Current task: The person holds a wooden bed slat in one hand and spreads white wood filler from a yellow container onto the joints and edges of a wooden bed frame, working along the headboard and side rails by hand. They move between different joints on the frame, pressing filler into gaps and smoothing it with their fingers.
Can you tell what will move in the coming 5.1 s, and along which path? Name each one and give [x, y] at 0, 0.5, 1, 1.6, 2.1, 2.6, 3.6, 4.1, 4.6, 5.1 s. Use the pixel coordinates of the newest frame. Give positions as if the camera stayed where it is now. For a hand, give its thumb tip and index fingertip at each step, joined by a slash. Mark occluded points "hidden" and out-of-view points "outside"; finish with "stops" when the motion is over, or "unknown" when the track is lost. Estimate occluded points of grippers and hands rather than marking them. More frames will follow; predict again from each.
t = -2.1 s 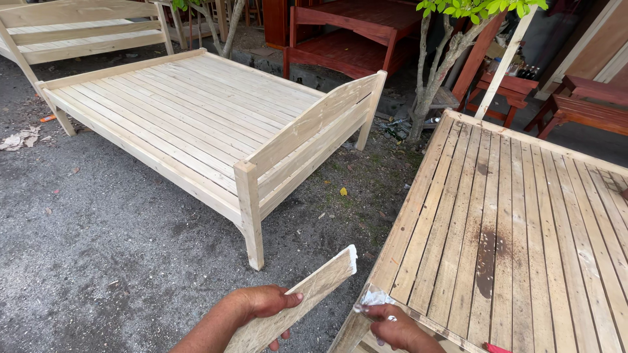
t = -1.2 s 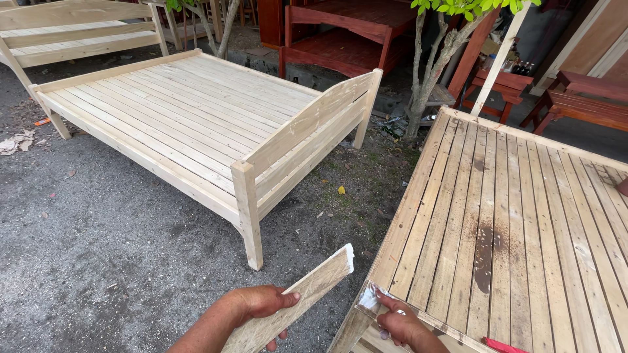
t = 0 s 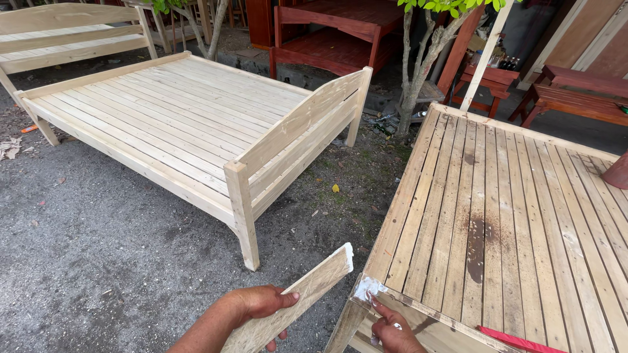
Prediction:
flat wooden slat with white filler on its tip: [287, 305] [291, 308] [286, 303] [279, 303] [284, 308] [300, 312] [333, 321] [332, 318] outside outside
left hand: [294, 295]/[292, 304] [298, 298]/[295, 306] [292, 293]/[290, 301] [283, 292]/[281, 302] [289, 300]/[289, 310] [303, 306]/[302, 315] [334, 320]/[334, 323] [324, 332]/[327, 330] outside outside
right hand: [372, 329]/[367, 299] [378, 323]/[376, 292] [369, 308]/[358, 284] [369, 300]/[358, 282] [365, 314]/[353, 299] [400, 331]/[390, 304] [404, 321]/[397, 291] [381, 329]/[384, 300] [373, 332]/[380, 306] outside/[396, 341]

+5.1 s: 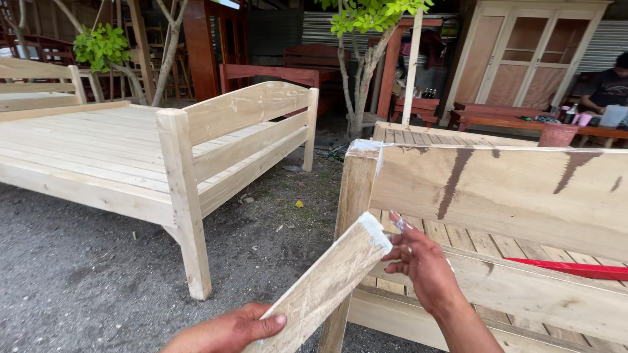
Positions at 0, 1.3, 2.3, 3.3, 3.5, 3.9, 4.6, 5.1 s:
flat wooden slat with white filler on its tip: [314, 292] [318, 300] [310, 260] [315, 262] [316, 264] stops
left hand: [284, 318]/[301, 325] [293, 319]/[303, 321] [284, 279]/[292, 284] [291, 282]/[298, 292] [293, 282]/[299, 292] [290, 286]/[298, 299] stops
right hand: [403, 248]/[390, 219] [379, 288]/[385, 247] [388, 205]/[381, 174] [389, 208]/[382, 162] [386, 224]/[379, 178] [387, 232]/[377, 195] [386, 213]/[382, 175] [375, 229]/[376, 183]

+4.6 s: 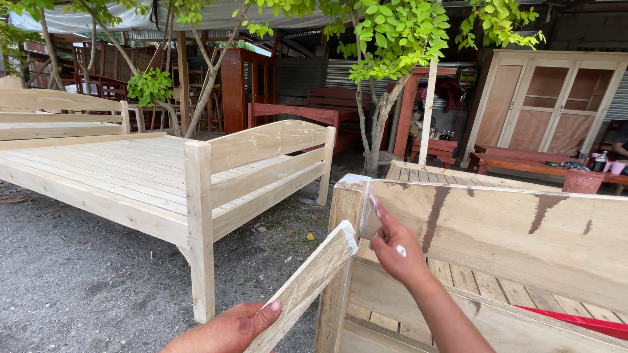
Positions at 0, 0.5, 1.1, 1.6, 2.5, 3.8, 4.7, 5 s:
flat wooden slat with white filler on its tip: [301, 289] [304, 289] [305, 294] [299, 295] [298, 299] [301, 304] [295, 307] [296, 306]
left hand: [279, 301]/[288, 325] [280, 302]/[288, 322] [281, 308]/[288, 331] [276, 308]/[283, 331] [273, 312]/[281, 337] [279, 317]/[284, 342] [271, 320]/[274, 349] [271, 320]/[275, 346]
right hand: [377, 242]/[375, 205] [366, 257]/[370, 213] [362, 280]/[365, 234] [366, 274]/[366, 245] [352, 272]/[358, 242] [370, 280]/[368, 252] [357, 264]/[357, 243] [371, 266]/[359, 249]

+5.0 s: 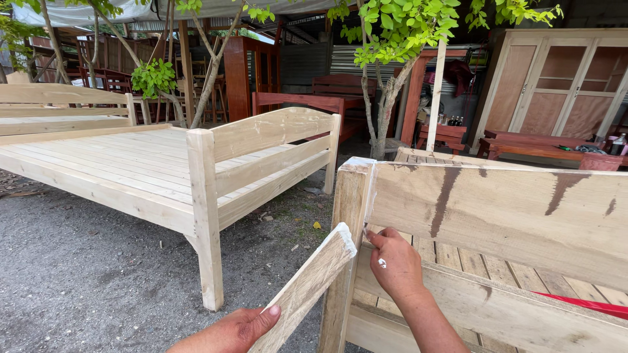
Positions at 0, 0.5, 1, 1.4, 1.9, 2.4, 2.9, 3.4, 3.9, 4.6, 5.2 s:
flat wooden slat with white filler on its tip: [302, 291] [304, 289] [307, 289] [309, 290] [309, 290] [301, 287] [301, 287] [296, 284] [290, 286] [289, 285] [297, 283]
left hand: [277, 305]/[282, 332] [279, 302]/[284, 329] [283, 304]/[290, 328] [286, 306]/[293, 324] [286, 305]/[293, 324] [275, 304]/[281, 325] [275, 303]/[281, 323] [269, 300]/[279, 324] [261, 301]/[268, 326] [260, 301]/[267, 322] [267, 295]/[273, 316]
right hand: [379, 250]/[367, 233] [369, 255]/[369, 229] [368, 283]/[361, 251] [361, 291]/[358, 248] [363, 285]/[363, 248] [374, 254]/[369, 230] [366, 248]/[363, 225] [379, 255]/[371, 236] [371, 228]/[369, 232] [390, 215]/[385, 187] [366, 249]/[371, 216]

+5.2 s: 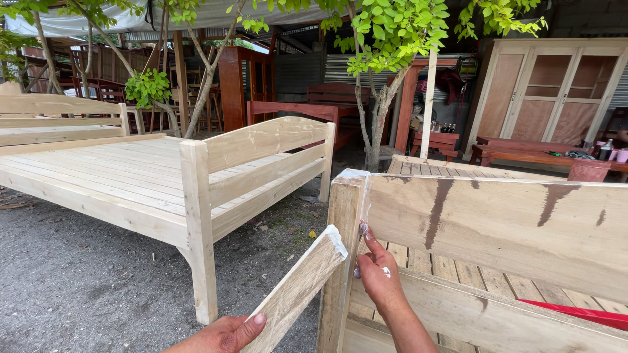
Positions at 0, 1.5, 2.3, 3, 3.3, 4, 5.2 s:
flat wooden slat with white filler on its tip: [290, 296] [297, 302] [292, 304] [293, 301] [296, 301] [297, 302] [303, 299]
left hand: [259, 311]/[267, 332] [266, 322]/[272, 345] [261, 321]/[267, 343] [262, 316]/[270, 338] [265, 315]/[274, 336] [267, 318]/[274, 337] [273, 315]/[279, 335]
right hand: [361, 259]/[366, 226] [375, 277]/[349, 253] [374, 269]/[363, 238] [371, 257]/[366, 219] [373, 271]/[363, 232] [374, 271]/[369, 236] [371, 260]/[365, 222]

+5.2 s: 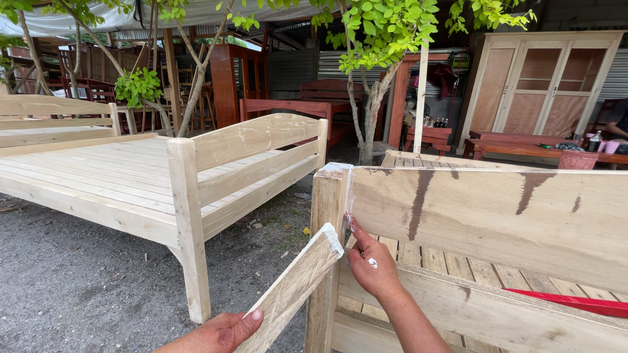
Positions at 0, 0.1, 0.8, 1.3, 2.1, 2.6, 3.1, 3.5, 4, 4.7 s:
flat wooden slat with white filler on its tip: [287, 292] [287, 293] [285, 298] [289, 295] [282, 293] [287, 295] [319, 302] [356, 303] [362, 305] [339, 312]
left hand: [256, 309]/[264, 329] [257, 309]/[264, 329] [255, 314]/[261, 335] [258, 311]/[266, 335] [253, 309]/[257, 334] [258, 313]/[263, 337] [289, 318]/[298, 335] [327, 316]/[335, 338] [334, 317]/[341, 335] [311, 327]/[321, 341]
right hand: [355, 252]/[349, 215] [353, 260]/[348, 220] [363, 261]/[355, 237] [358, 254]/[349, 238] [356, 238]/[354, 235] [368, 254]/[359, 242] [396, 283]/[383, 248] [481, 293]/[482, 260] [481, 286]/[482, 251] [428, 291]/[421, 283]

